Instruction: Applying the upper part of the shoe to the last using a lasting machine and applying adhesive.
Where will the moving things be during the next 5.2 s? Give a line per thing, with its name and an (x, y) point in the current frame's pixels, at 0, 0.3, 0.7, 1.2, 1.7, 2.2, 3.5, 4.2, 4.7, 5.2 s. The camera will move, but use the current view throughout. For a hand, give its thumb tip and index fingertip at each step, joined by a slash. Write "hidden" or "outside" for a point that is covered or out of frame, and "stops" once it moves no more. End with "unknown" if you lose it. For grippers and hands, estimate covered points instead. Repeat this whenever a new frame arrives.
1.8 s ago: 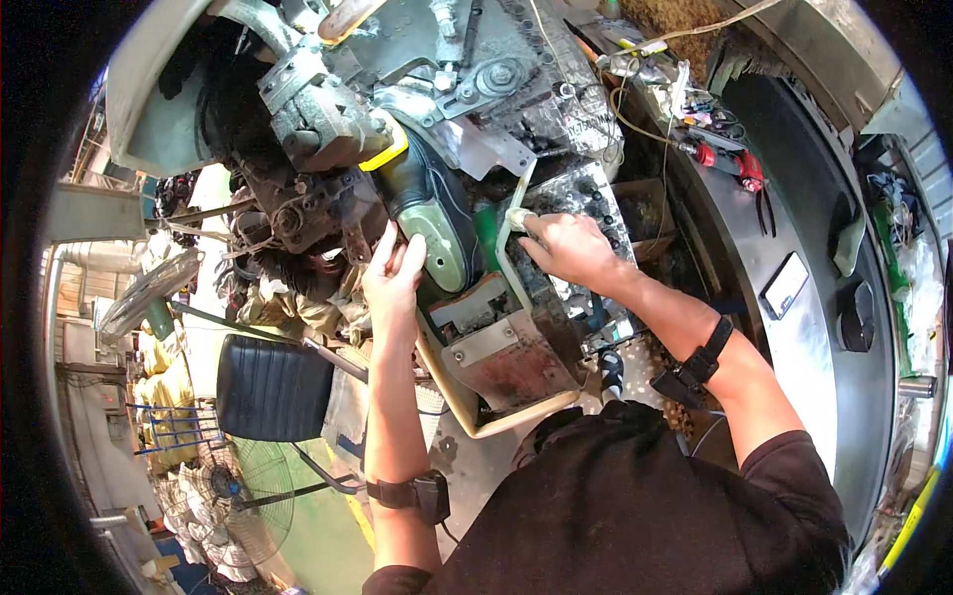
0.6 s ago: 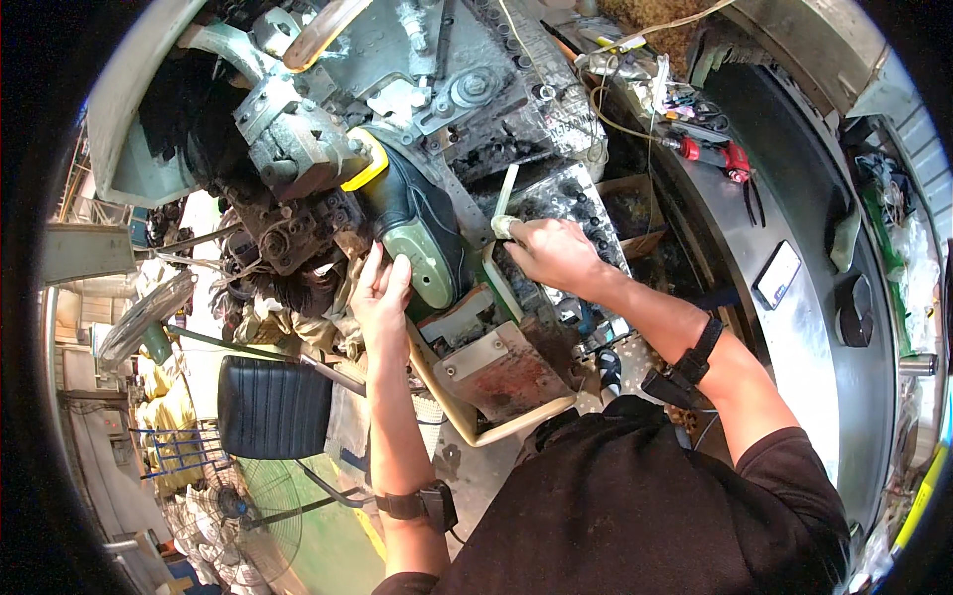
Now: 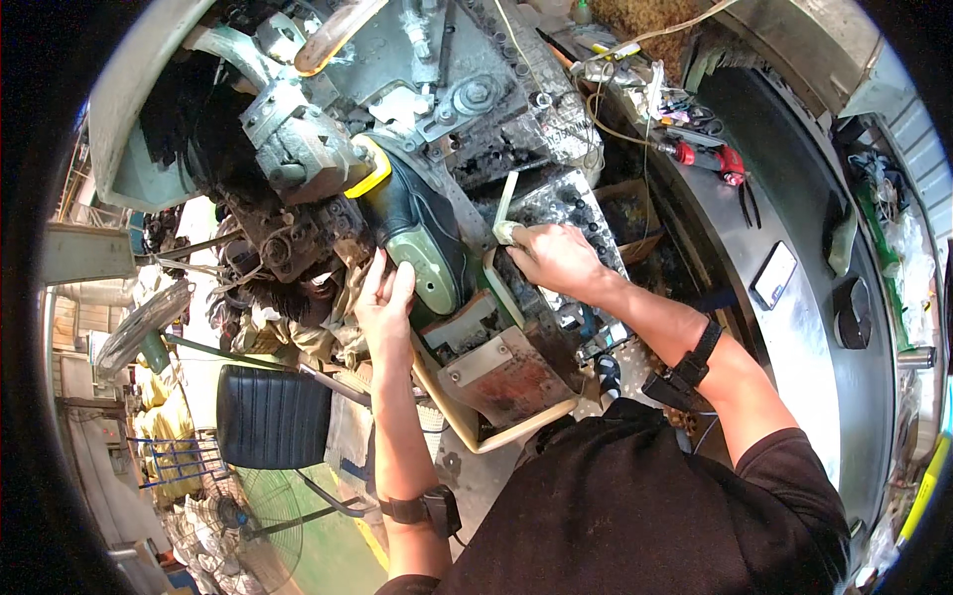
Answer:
black leather shoe on green last: (412, 228) (415, 233) (426, 231) (407, 224) (479, 325) (683, 351) (858, 501) stops
black leather shoe upper: (852, 312) (852, 312) (852, 312) (852, 312) (852, 312) (852, 312) (855, 412) (823, 435) (844, 427) (804, 384)
green plastic shoe last: (841, 241) (841, 241) (841, 241) (841, 241) (841, 241) (841, 241) (841, 241) (857, 325) (849, 384) (810, 405)
left hand: (406, 269)/(385, 249) (413, 269)/(391, 250) (421, 278)/(409, 257) (388, 300)/(408, 283) (322, 282)/(366, 238) (652, 250)/(676, 249) (808, 324)/(804, 305) (824, 319)/(845, 321) (825, 392)/(823, 390) (824, 341)/(813, 337)
right hand: (516, 251)/(518, 240) (467, 247)/(448, 191) (475, 271)/(466, 201) (429, 308)/(448, 212) (614, 309)/(565, 319) (749, 387)/(721, 376) (825, 451)/(824, 447) (789, 490)/(789, 476) (820, 469)/(819, 463) (773, 410)/(801, 424)

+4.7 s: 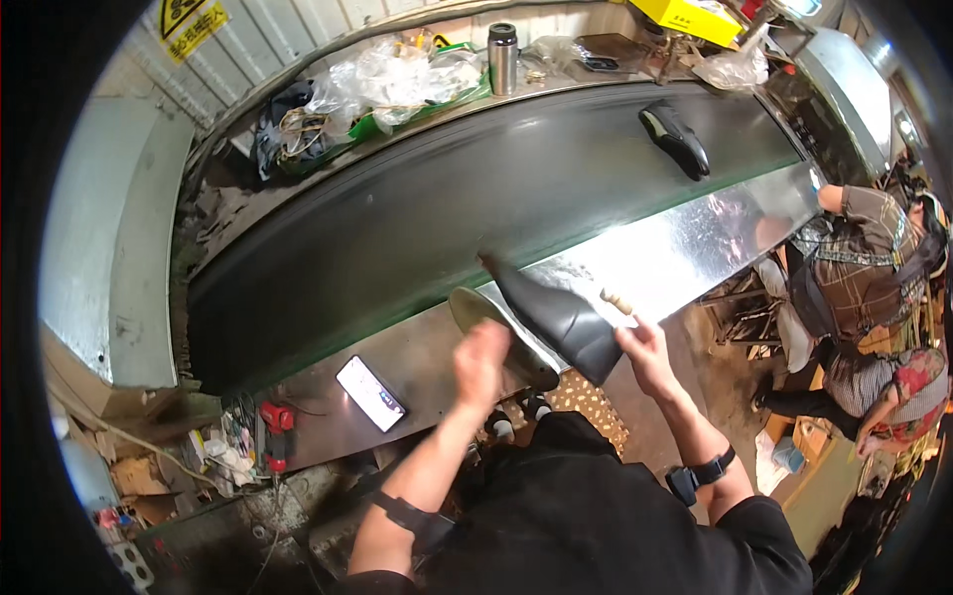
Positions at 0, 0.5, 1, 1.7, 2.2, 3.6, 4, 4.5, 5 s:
black leather shoe upper: (558, 320) (503, 335) (523, 361) (435, 466) outside outside outside outside outside
green plastic shoe last: (491, 327) (524, 355) (555, 383) (492, 503) outside outside outside outside outside
left hand: (507, 335)/(507, 326) (456, 274)/(453, 285) (495, 312)/(468, 312) (361, 459)/(348, 461) outside outside outside outside outside
right hand: (618, 326)/(610, 313) (526, 395)/(552, 345) (560, 415)/(571, 364) (446, 465)/(427, 431) outside outside outside outside (366, 546)/(351, 510)

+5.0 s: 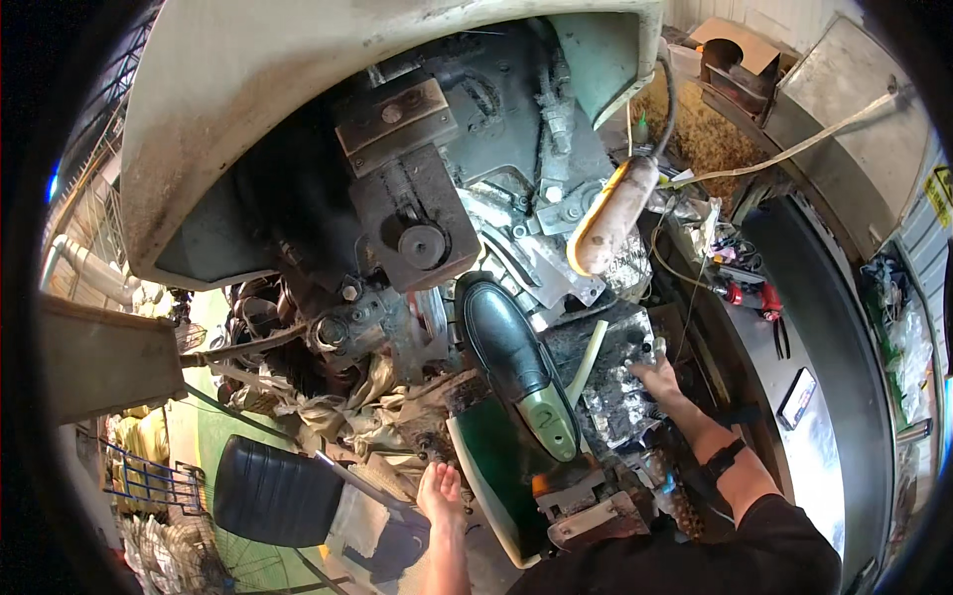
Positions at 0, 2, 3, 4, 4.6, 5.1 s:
black leather shoe upper: (509, 354) (501, 349) (513, 363) (521, 362) (527, 359) (641, 473)
green plastic shoe last: (545, 416) (532, 394) (538, 407) (546, 392) (555, 379) (679, 531)
left hand: (430, 465)/(433, 463) (566, 406)/(483, 373) (558, 409)/(487, 374) (478, 434)/(455, 414) (487, 428)/(460, 403) (640, 488)/(636, 437)
right hand: (630, 368)/(651, 352) (615, 379)/(614, 368) (616, 377)/(613, 365) (529, 437)/(566, 360) (538, 431)/(576, 339) (661, 576)/(708, 520)

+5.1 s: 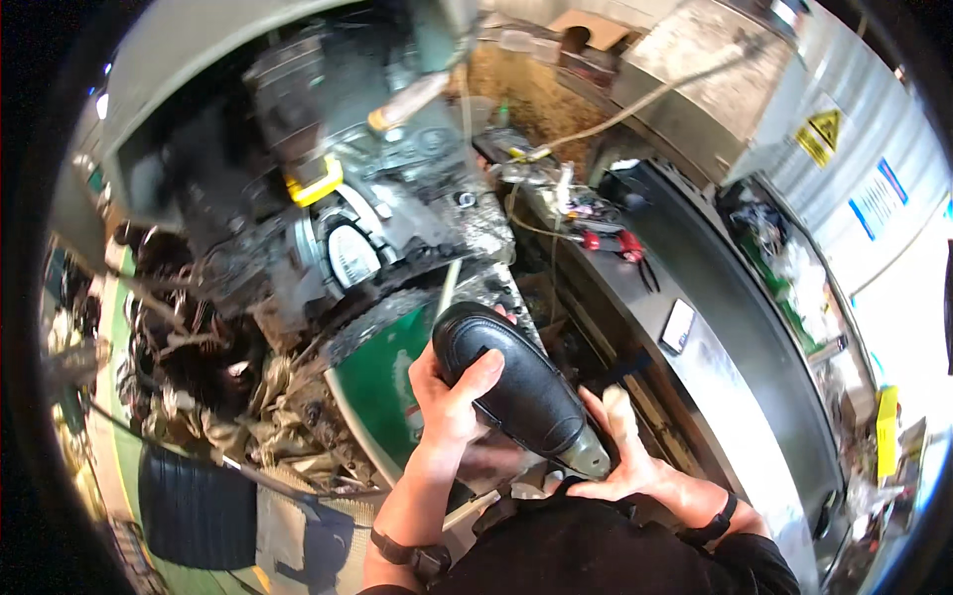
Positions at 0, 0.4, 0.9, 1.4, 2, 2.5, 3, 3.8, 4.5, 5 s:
black leather shoe upper: (514, 384) (649, 383) (828, 452) stops
green plastic shoe last: (578, 449) (669, 395) (818, 456) stops
black leather shoe upper: (625, 189) (625, 189) (625, 189) (625, 189) (672, 328) (679, 360) (715, 402) (663, 405) (644, 422) (641, 423)
green plastic shoe last: (624, 165) (624, 165) (624, 165) hidden hidden (603, 175) (718, 273) (740, 402) (713, 432) (719, 432)
left hand: (494, 357)/(484, 317) (637, 331)/(630, 337) (630, 379)/(620, 375) (667, 261)/(657, 256) (665, 217)/(664, 212) (605, 193)/(590, 178) (690, 278)/(706, 270) (734, 347)/(731, 356) (715, 379)/(701, 364) (716, 369)/(703, 362)
right hand: (569, 488)/(591, 406) (691, 412)/(697, 386) (786, 448)/(787, 453) (694, 428)/(702, 416) (738, 343)/(733, 354) (744, 364)/(739, 362) (754, 418)/(748, 414) (711, 438)/(724, 424) (690, 454)/(712, 439) (720, 430)/(720, 423)

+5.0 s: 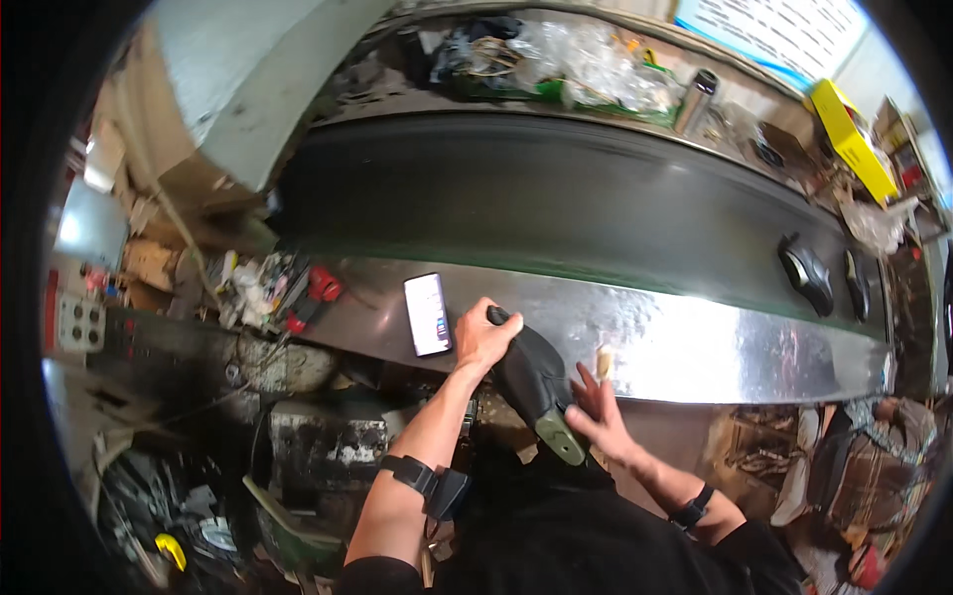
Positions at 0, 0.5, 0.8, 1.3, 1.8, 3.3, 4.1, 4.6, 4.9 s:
black leather shoe upper: (532, 376) (361, 489) (285, 541) (250, 525) stops
green plastic shoe last: (555, 431) (404, 550) (307, 591) (272, 563) (272, 554) (273, 558) (285, 553) (290, 544) (290, 544)
left hand: (518, 318)/(499, 319) (272, 472)/(279, 473) (227, 573)/(232, 560) (246, 566)/(250, 556) (248, 560)/(251, 547) (248, 563)/(247, 550) (258, 555)/(258, 543) (278, 573)/(280, 566) (372, 582)/(386, 573)
right hand: (566, 411)/(582, 369) (345, 492)/(335, 465) (263, 544)/(262, 533) (233, 527)/(237, 516) (234, 521)/(239, 506) (231, 523)/(238, 508) (238, 517)/(244, 499) (245, 511)/(253, 485) (256, 512)/(267, 478)

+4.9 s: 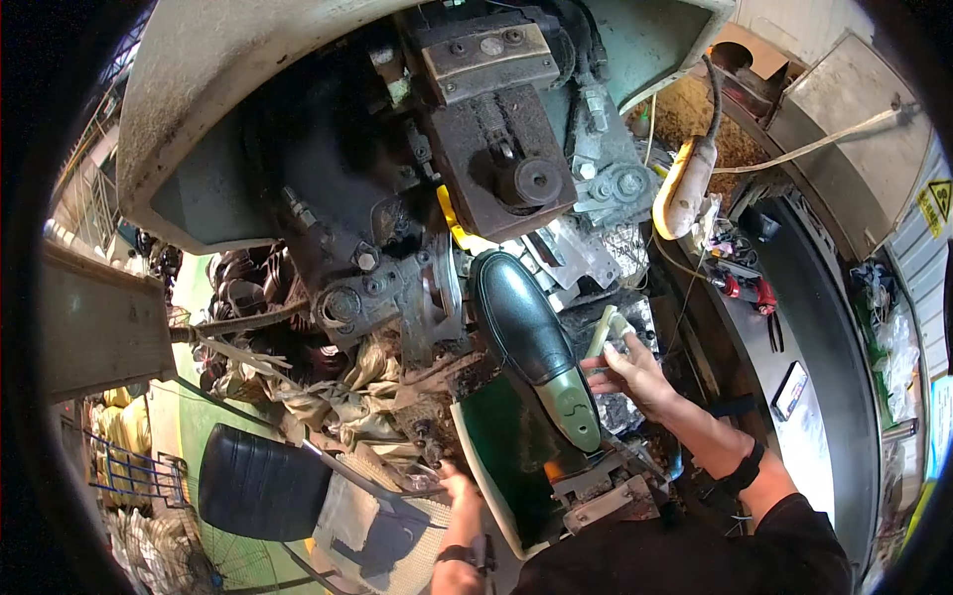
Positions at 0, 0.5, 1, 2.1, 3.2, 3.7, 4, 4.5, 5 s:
black leather shoe upper: (524, 330) (506, 343) (511, 320) (525, 344) (531, 350) (518, 357) (520, 354) (530, 411) (543, 380)
green plastic shoe last: (567, 405) (553, 416) (558, 399) (561, 388) hidden hidden hidden (560, 445) (562, 421)
left hand: (428, 473)/(442, 477) (446, 465)/(413, 462) (483, 359)/(500, 339) (575, 367)/(503, 344) (583, 370)/(515, 342) (601, 372)/(533, 340) (605, 376)/(538, 340) (697, 474)/(667, 399) (455, 503)/(421, 489)
right hand: (598, 349)/(608, 333) (559, 340)/(535, 335) (563, 325)/(530, 331) (614, 405)/(623, 381) (611, 381)/(621, 366) (630, 369)/(632, 357) (634, 357)/(631, 343) (679, 360)/(643, 321) (535, 432)/(567, 346)

